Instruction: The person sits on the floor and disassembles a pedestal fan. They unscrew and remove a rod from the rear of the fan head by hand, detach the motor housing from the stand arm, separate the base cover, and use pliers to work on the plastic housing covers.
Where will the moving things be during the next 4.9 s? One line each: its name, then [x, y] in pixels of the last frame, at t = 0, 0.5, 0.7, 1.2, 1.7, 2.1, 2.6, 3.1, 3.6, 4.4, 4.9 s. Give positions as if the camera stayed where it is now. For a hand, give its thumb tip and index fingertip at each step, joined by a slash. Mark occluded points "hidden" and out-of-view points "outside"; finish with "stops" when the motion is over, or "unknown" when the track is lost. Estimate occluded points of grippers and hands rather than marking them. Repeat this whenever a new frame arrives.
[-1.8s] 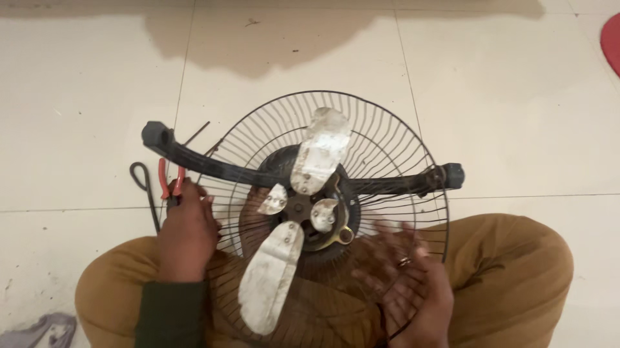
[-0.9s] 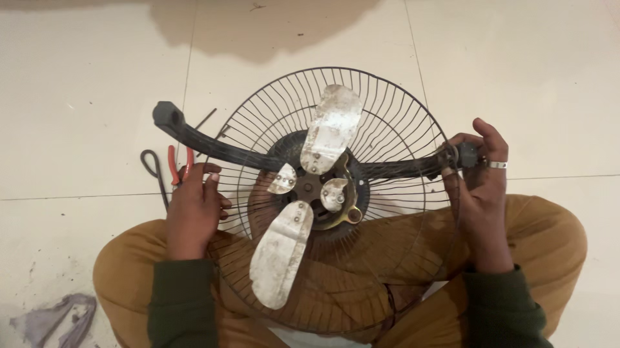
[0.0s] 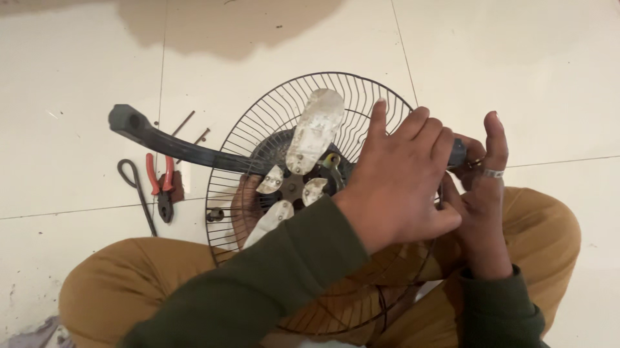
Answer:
fan head with wire cage and metal blades: [305, 191] [294, 189] [289, 182] [275, 197] [279, 189] [298, 182] [307, 196] [275, 213] [221, 214] [261, 226] [302, 255]
black fan stand with round base and curved arm: [266, 164] [267, 160] [268, 159] [258, 159] [253, 155] [253, 155] [248, 167] [215, 178] [316, 220] [346, 211] [362, 221]
left hand: [446, 212]/[437, 135] [425, 234]/[418, 155] [421, 233]/[423, 153] [401, 271]/[418, 179] [191, 189]/[191, 196] [136, 175]/[162, 181] [155, 50]/[193, 50] [184, 132]/[192, 148] [189, 149]/[209, 148] [200, 168]/[225, 172] [207, 188]/[228, 184]
right hand: [436, 170]/[495, 119] [419, 186]/[472, 135] [415, 194]/[463, 136] [398, 219]/[450, 174] [348, 109]/[350, 78] [417, 150]/[420, 75] [414, 188]/[428, 107] [434, 217]/[489, 101] [355, 171]/[358, 69] [334, 127]/[281, 74] [368, 160]/[341, 131]

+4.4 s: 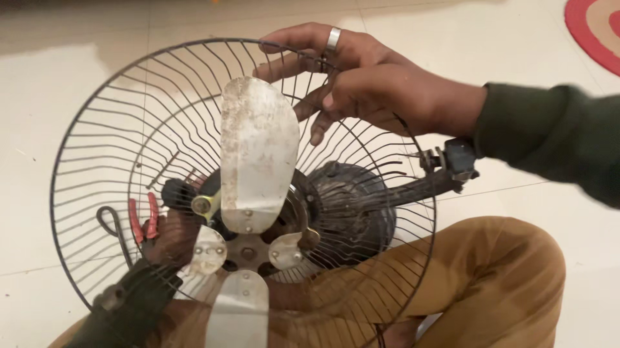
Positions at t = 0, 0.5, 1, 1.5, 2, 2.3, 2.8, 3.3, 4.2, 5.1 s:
fan head with wire cage and metal blades: [250, 222] [310, 263] [351, 321] [362, 343] [356, 316] [366, 322] [318, 287] outside [319, 301] [264, 214]
black fan stand with round base and curved arm: [344, 211] [364, 218] [327, 231] [318, 237] [305, 220] [292, 216] [277, 221] [246, 222] [309, 211] [321, 175]
left hand: [176, 173]/[205, 177] [185, 194]/[210, 189] [262, 257]/[280, 253] [230, 272]/[251, 249] [250, 177]/[268, 185] [255, 152]/[275, 161] [308, 122]/[296, 141] outside/[422, 344] outside/[417, 325] [250, 344]/[268, 310]
right hand: [331, 98]/[266, 39] [371, 138]/[336, 112] [390, 199]/[361, 167] [522, 246]/[492, 230] [533, 273]/[512, 241] [549, 283]/[522, 233] [516, 325]/[505, 229] outside/[481, 318] outside/[458, 315] [382, 277]/[394, 212]

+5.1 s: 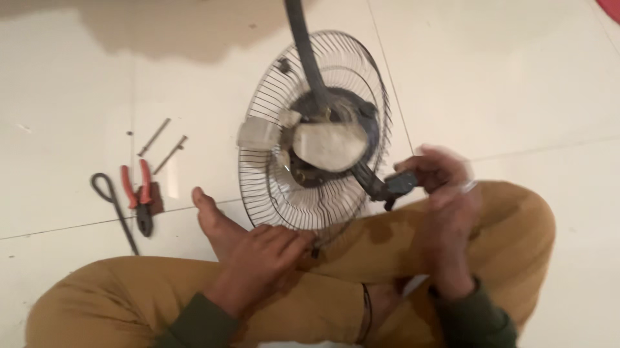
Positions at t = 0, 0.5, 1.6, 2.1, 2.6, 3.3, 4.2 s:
fan head with wire cage and metal blades: [312, 145] [279, 155] [173, 39] [193, 61] stops
black fan stand with round base and curved arm: [349, 126] [334, 123] [334, 123] [334, 123] [334, 123] [323, 129] [308, 159]
small metal pivot bolt: [316, 251] [302, 252] [136, 147] [114, 120] [146, 76] hidden hidden
left hand: [292, 263]/[307, 235] [276, 270]/[293, 244] [135, 132]/[134, 131] [104, 111]/[117, 111] [138, 66]/[140, 65] [179, 108]/[189, 113] [185, 150]/[172, 138]
right hand: [413, 185]/[422, 141] [357, 94]/[366, 54] [228, 56]/[267, 42] [236, 97]/[281, 85] [291, 264]/[291, 233] [372, 188]/[426, 150] [352, 179]/[356, 161]

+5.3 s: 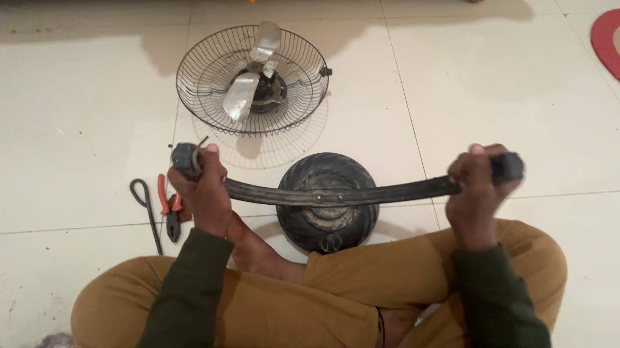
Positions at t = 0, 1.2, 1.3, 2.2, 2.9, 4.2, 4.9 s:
black fan stand with round base and curved arm: [327, 200] [335, 198] [335, 196] [320, 196] [337, 205] [341, 207] [333, 215]
round black base cover plate: hidden hidden hidden hidden [335, 233] [348, 230] [330, 246]
left hand: [209, 149]/[204, 164] [230, 142]/[233, 155] [224, 153]/[228, 165] [228, 136]/[245, 135] [253, 118]/[257, 137] [242, 207]/[247, 203] [297, 196]/[313, 179]
right hand: [476, 148]/[481, 165] [460, 87]/[479, 99] [453, 76]/[472, 91] [446, 116]/[421, 134] [415, 128]/[398, 144] [361, 208]/[383, 173] [310, 238]/[329, 190]

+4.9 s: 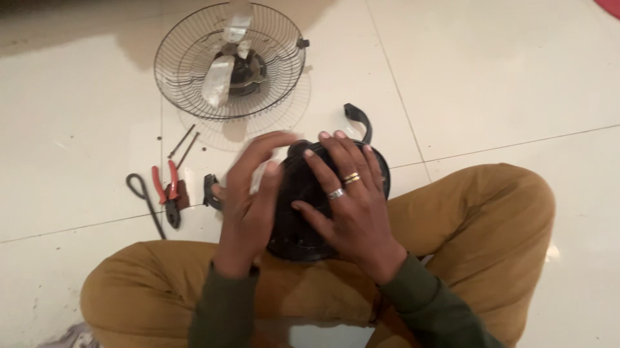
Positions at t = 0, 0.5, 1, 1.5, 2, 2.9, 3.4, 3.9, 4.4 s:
black fan stand with round base and curved arm: [325, 184] [330, 176] [330, 171] [328, 188] [329, 151] [310, 131] [370, 133] [399, 105] [370, 118]
round black base cover plate: [315, 205] [314, 231] [343, 226] [344, 261] [338, 216] [261, 264] [264, 281] [280, 173] [255, 132]
left hand: [273, 157]/[291, 142] [300, 160]/[321, 156] [300, 161]/[321, 157] [298, 162]/[320, 161] [292, 153]/[313, 151] [263, 79]/[276, 78] [295, 78]/[301, 62] [298, 40]/[299, 26] [275, 189]/[281, 181]
right hand: [298, 202]/[309, 152] [338, 224]/[348, 182] [399, 211]/[400, 211] [404, 277]/[418, 269] [391, 191]/[379, 197] [276, 316]/[257, 327] [440, 197]/[433, 179] [419, 171]/[419, 146] [348, 159]/[337, 155]

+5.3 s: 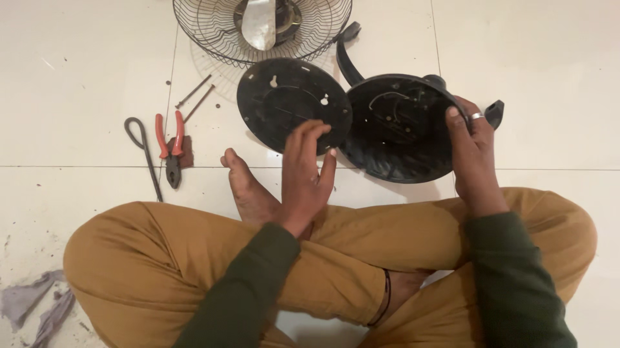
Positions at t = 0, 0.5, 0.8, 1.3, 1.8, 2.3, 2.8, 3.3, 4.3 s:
fan head with wire cage and metal blades: [264, 16] [264, 16] [264, 16] outside [276, 3] outside outside stops
black fan stand with round base and curved arm: [402, 128] [396, 146] [436, 147] [431, 149] [425, 139] [416, 121] [409, 121] [376, 117] [388, 96]
round black base cover plate: [291, 106] [283, 120] [321, 162] [316, 171] [315, 170] [313, 167] [308, 162] [277, 130] [285, 121]
left hand: [332, 151]/[326, 124] [328, 121]/[316, 85] [366, 151]/[358, 129] [293, 37]/[290, 34] [262, 79]/[259, 54] [302, 22]/[316, 21] [370, 68]/[365, 66] [257, 103]/[246, 80] [277, 96]/[254, 59]
right hand: [451, 107]/[443, 95] [449, 131]/[441, 123] [495, 126]/[486, 114] [485, 126]/[471, 115] [480, 113]/[467, 102] [468, 93]/[455, 84] [455, 87]/[450, 76] [418, 84]/[423, 66] [418, 57]/[440, 30]

